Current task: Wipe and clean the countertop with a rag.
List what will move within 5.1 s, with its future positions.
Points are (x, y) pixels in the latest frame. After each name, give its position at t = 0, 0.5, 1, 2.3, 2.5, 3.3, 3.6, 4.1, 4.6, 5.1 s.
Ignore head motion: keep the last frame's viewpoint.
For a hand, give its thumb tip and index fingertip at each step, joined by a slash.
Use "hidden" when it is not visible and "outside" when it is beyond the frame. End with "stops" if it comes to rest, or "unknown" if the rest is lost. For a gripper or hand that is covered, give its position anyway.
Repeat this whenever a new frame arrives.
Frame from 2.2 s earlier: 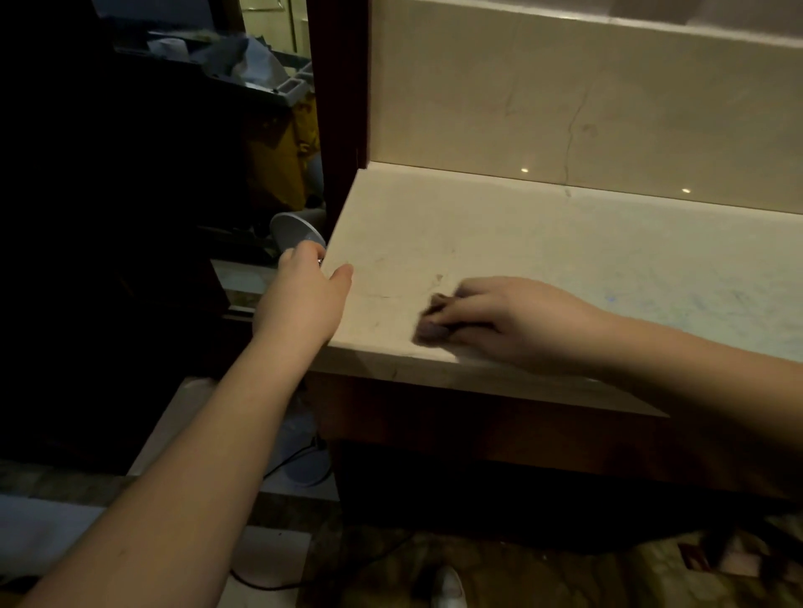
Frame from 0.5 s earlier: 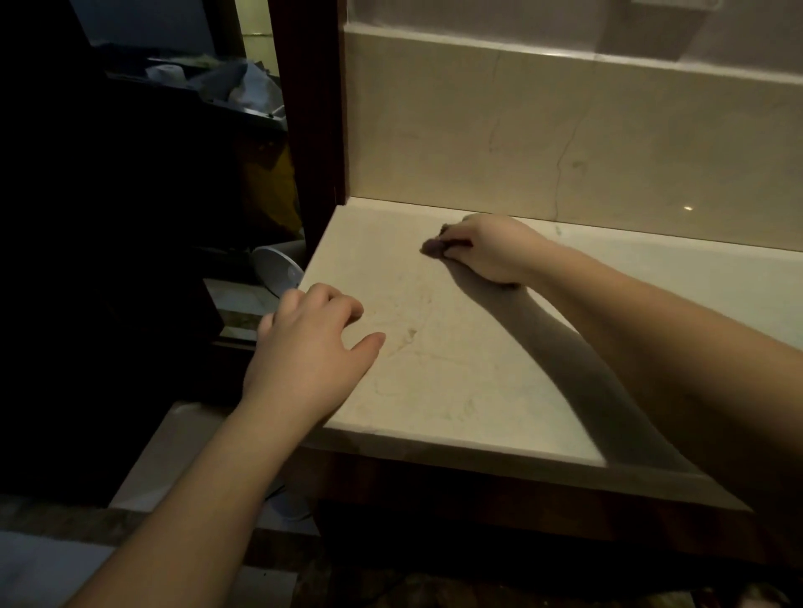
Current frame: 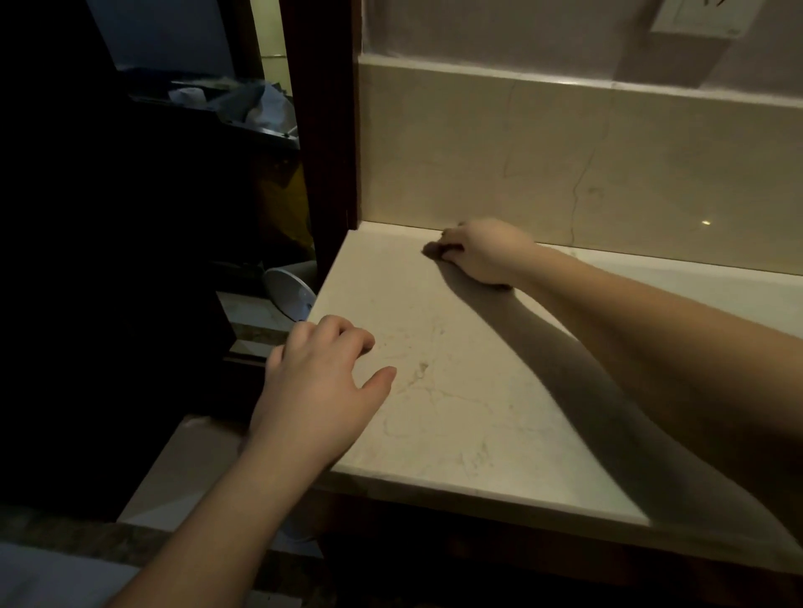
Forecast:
dark purple rag: (438, 249) (499, 251) (479, 266) (482, 260) (474, 317) (495, 312) (485, 459) (505, 472) (524, 472) (552, 464)
left hand: (394, 355)/(376, 329) (395, 354)/(377, 329) (393, 355)/(375, 332) (394, 355)/(373, 333) (393, 355)/(372, 333) (393, 355)/(372, 334) (392, 355)/(372, 333) (392, 356)/(373, 335) (392, 356)/(372, 337) (477, 356)/(455, 325)
right hand: (442, 248)/(437, 248) (505, 250)/(507, 255) (485, 265)/(477, 263) (486, 261)/(480, 254) (480, 319)/(466, 308) (502, 314)/(487, 301) (498, 486)/(470, 463) (521, 490)/(486, 471) (538, 491)/(503, 467) (566, 487)/(531, 461)

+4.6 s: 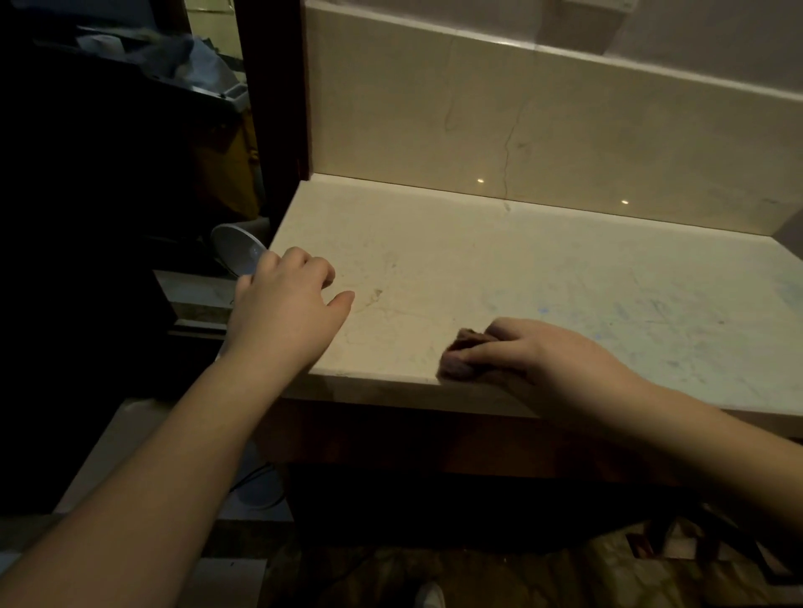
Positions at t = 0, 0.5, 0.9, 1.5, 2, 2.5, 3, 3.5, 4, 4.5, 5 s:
dark purple rag: (463, 360) (485, 352) (455, 259) (458, 216) (437, 194) (515, 209) (485, 236) (485, 231) (481, 265) (485, 292) (477, 293)
left hand: (349, 281)/(329, 269) (424, 277)/(404, 256) (439, 281)/(406, 275) (442, 278)/(406, 276) (444, 276)/(406, 271) (442, 277)/(405, 275) (442, 272)/(409, 268) (454, 287)/(428, 269) (456, 287)/(421, 285) (453, 290)/(422, 276) (454, 291)/(419, 278)
right hand: (474, 370)/(446, 361) (495, 364)/(469, 356) (461, 262)/(447, 256) (465, 217)/(453, 214) (442, 191)/(433, 193) (523, 203)/(519, 207) (493, 236)/(479, 229) (494, 232)/(483, 222) (488, 264)/(473, 258) (491, 294)/(473, 287) (482, 295)/(468, 287)

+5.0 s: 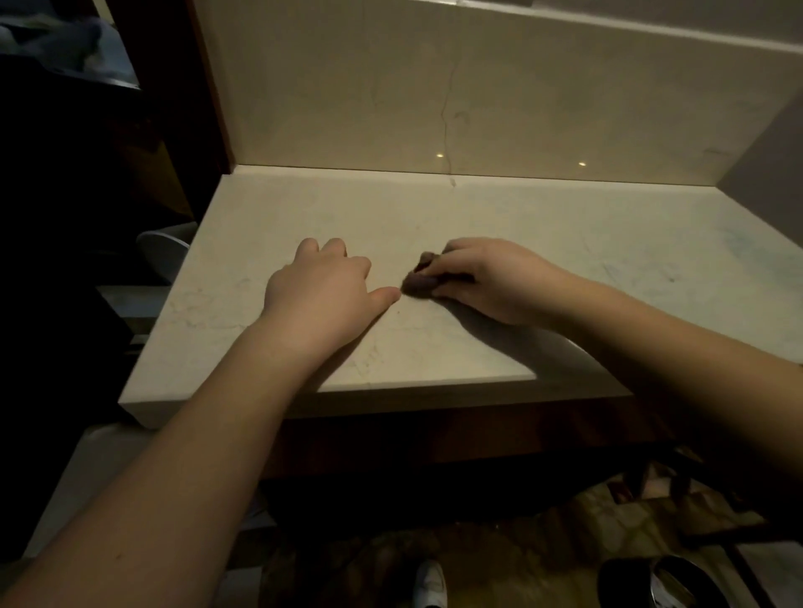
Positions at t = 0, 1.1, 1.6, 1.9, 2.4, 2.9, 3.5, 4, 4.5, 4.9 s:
dark purple rag: (423, 280) (471, 321) (466, 296) (472, 276) (473, 236) (467, 195) (440, 174) (505, 182) (491, 209) (498, 256)
left hand: (397, 281)/(360, 269) (393, 274)/(360, 278) (392, 275)/(362, 280) (393, 274)/(363, 277) (394, 273)/(365, 260) (438, 283)/(409, 256) (447, 289)/(413, 262) (446, 291)/(412, 276) stops
right hand: (427, 282)/(413, 274) (478, 328)/(455, 318) (473, 298)/(459, 291) (472, 274)/(456, 264) (473, 237)/(462, 228) (464, 197)/(460, 194) (441, 174)/(446, 180) (507, 176)/(509, 179) (496, 212)/(486, 206) (503, 259)/(488, 250)

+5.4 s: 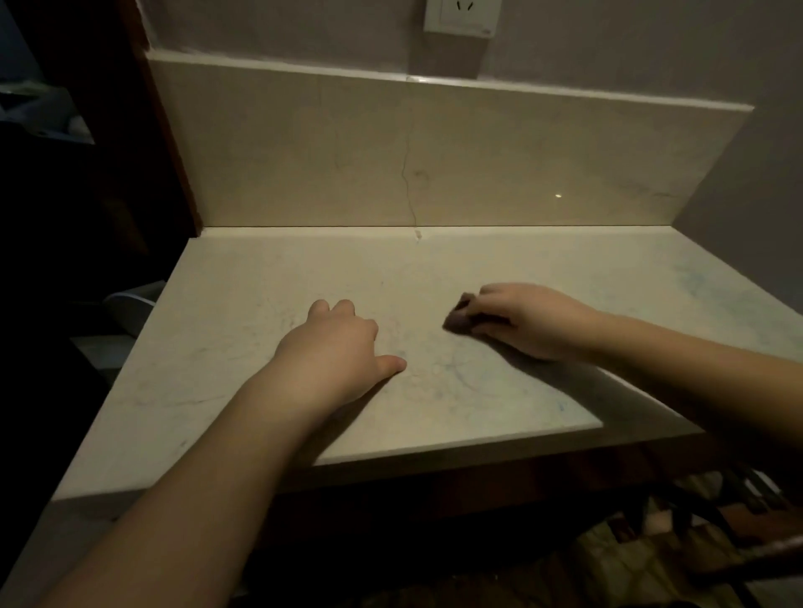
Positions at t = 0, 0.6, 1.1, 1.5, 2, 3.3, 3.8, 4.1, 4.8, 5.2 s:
dark purple rag: (463, 318) (494, 328) (495, 310) (509, 350) (541, 374) (506, 337) (546, 326) (570, 392) (580, 321) (605, 370)
left hand: (405, 350)/(370, 339) (403, 350)/(365, 341) (407, 354)/(372, 339) (413, 346)/(383, 318) (456, 349)/(431, 331) (455, 340)/(430, 326) (457, 344)/(428, 342) (457, 343)/(427, 342) (478, 335)/(430, 343) (524, 339)/(476, 325)
right hand: (471, 321)/(459, 312) (504, 335)/(487, 325) (504, 316)/(487, 308) (518, 355)/(496, 344) (552, 375)/(528, 366) (510, 340)/(489, 329) (553, 329)/(537, 318) (577, 400)/(556, 387) (582, 322)/(563, 315) (620, 379)/(590, 371)

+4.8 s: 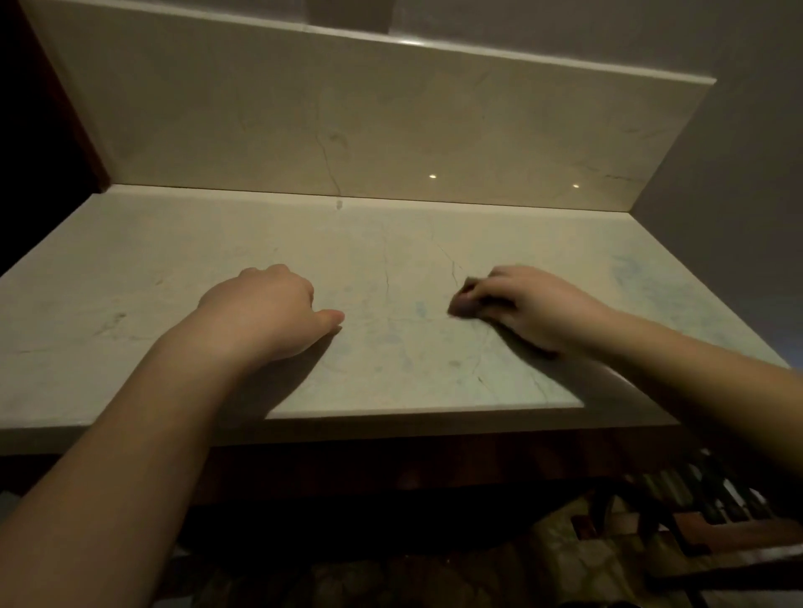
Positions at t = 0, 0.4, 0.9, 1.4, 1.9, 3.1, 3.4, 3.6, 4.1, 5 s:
dark purple rag: (469, 302) (473, 355) (434, 269) (400, 203) (423, 233) (460, 331) (471, 361) (510, 362) (539, 371) (428, 231)
left hand: (343, 309)/(304, 314) (399, 317)/(360, 300) (403, 318)/(366, 299) (404, 316)/(365, 297) (402, 318)/(360, 303) (398, 318)/(353, 298) (400, 321)/(359, 298) (402, 322)/(359, 301) (468, 331)/(436, 297) (470, 331)/(436, 300)
right hand: (470, 304)/(454, 296) (481, 364)/(461, 355) (438, 268)/(426, 260) (402, 202)/(405, 201) (426, 234)/(416, 228) (460, 334)/(454, 321) (475, 368)/(461, 351) (514, 364)/(498, 350) (553, 379)/(529, 369) (429, 229)/(428, 227)

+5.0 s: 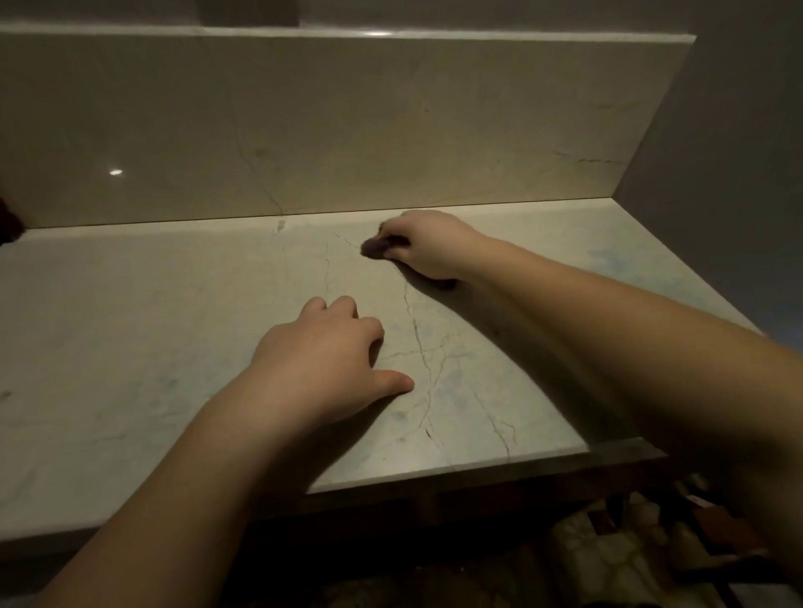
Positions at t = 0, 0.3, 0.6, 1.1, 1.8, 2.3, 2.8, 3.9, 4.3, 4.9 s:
dark purple rag: (379, 246) (428, 221) (490, 210) (460, 288) (466, 306) (479, 415) (460, 447) (577, 425) (523, 306) (514, 260)
left hand: (418, 371)/(384, 331) (417, 372)/(386, 329) (414, 372)/(382, 334) (416, 373)/(384, 329) (415, 373)/(382, 333) (412, 375)/(379, 341) (403, 373)/(370, 350) (499, 347)/(457, 321) stops
right hand: (379, 245)/(380, 241) (429, 218)/(432, 218) (491, 208)/(495, 208) (466, 290)/(455, 279) (471, 313)/(456, 304) (490, 424)/(469, 410) (464, 463)/(443, 435) (613, 439)/(566, 428) (528, 306)/(514, 298) (518, 263)/(509, 256)

